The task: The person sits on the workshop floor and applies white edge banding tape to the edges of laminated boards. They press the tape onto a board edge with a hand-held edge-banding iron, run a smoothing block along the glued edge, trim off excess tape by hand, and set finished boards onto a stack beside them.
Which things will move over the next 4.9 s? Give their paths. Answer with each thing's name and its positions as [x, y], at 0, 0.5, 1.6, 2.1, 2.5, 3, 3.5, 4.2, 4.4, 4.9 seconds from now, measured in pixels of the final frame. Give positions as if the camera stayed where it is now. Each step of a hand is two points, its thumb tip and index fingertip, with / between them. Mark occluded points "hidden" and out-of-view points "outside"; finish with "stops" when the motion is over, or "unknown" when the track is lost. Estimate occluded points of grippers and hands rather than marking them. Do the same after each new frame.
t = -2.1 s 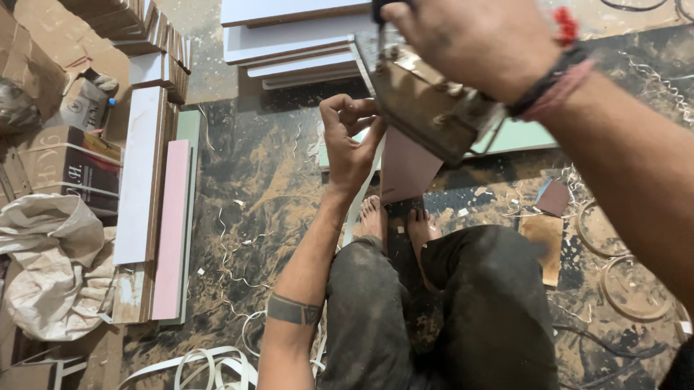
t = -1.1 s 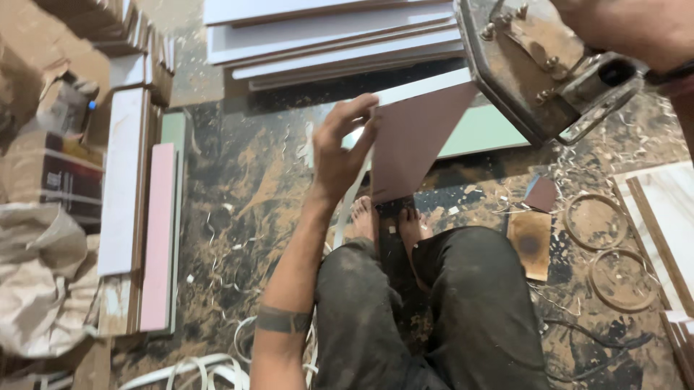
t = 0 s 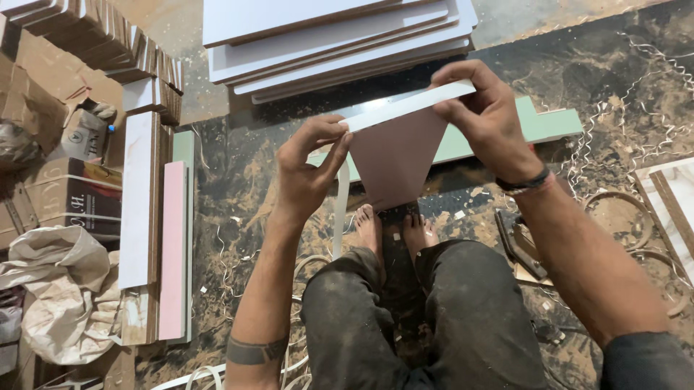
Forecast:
pink laminated board: [397, 154] [398, 154] [387, 161] [361, 173] [395, 160] [396, 152] [370, 146] [398, 151] [398, 153] [401, 157]
white edge banding tape: [340, 206] [339, 207] [335, 214] [320, 216] [345, 216] [345, 209] stops
left hand: [350, 138]/[346, 131] [362, 124]/[346, 125] [398, 77]/[368, 45] [576, 127]/[536, 81] [406, 84]/[382, 48] [354, 24]/[321, 12] [554, 67]/[510, 8] [385, 27]/[400, 39] [370, 30]/[385, 31] [416, 50]/[412, 45]
right hand: [439, 105]/[441, 81] [437, 105]/[432, 90] [409, 137]/[418, 117] [408, 149]/[411, 129] [420, 137]/[423, 119] [424, 127]/[429, 105] [430, 143]/[430, 120] [427, 130]/[430, 106] [434, 123]/[430, 102] [469, 86]/[464, 100]

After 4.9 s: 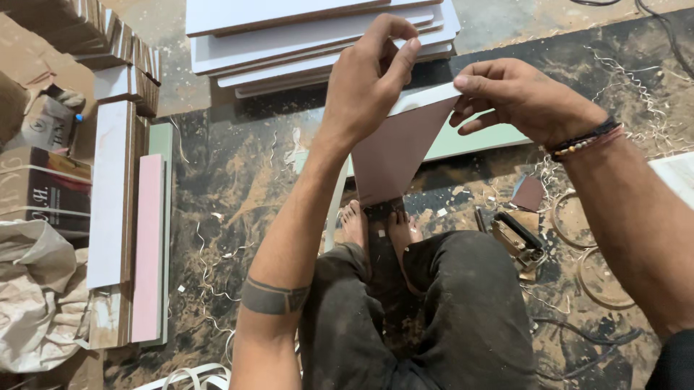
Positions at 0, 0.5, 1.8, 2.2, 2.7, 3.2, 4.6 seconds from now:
pink laminated board: [396, 149] [398, 150] [400, 148] [390, 149] [393, 167] [401, 160] [424, 194]
white edge banding tape: [336, 200] [336, 207] [340, 203] [327, 228] [331, 239] [365, 155] [410, 199]
small white smoothing block: hidden hidden hidden [405, 68] [324, 98] [385, 116] hidden
left hand: [416, 43]/[411, 39] [423, 46]/[414, 39] [383, 21]/[384, 7] [376, 129]/[353, 93] [396, 146]/[382, 118] [395, 168]/[380, 138] [318, 218]/[312, 211]
right hand: [462, 82]/[456, 97] [465, 84]/[489, 92] [472, 35]/[475, 40] [402, 55]/[425, 67] [322, 91]/[348, 74] [387, 109]/[395, 95] [482, 185]/[487, 169]

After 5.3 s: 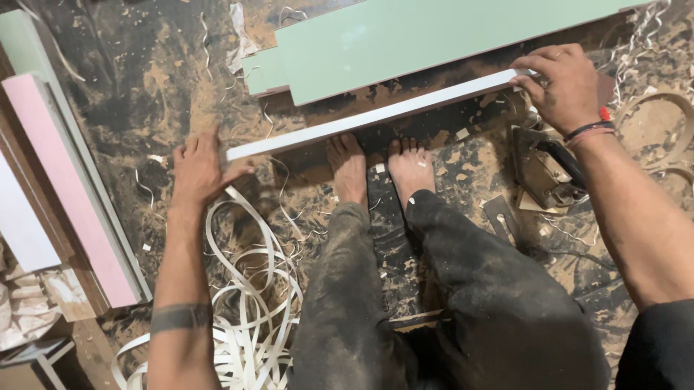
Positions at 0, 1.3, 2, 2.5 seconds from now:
metal clothes iron with black handle: [548, 168] [554, 164] [491, 94] [572, 76]
pink laminated board: [374, 115] [355, 125] [341, 131] [347, 129]
white edge banding tape: [369, 118] [326, 131] [313, 135] [316, 134]
left hand: [257, 165]/[221, 125] [411, 113]/[405, 103] stops
right hand: [513, 81]/[516, 71] [571, 125]/[564, 133] [494, 43]/[501, 49] [585, 2]/[594, 5]

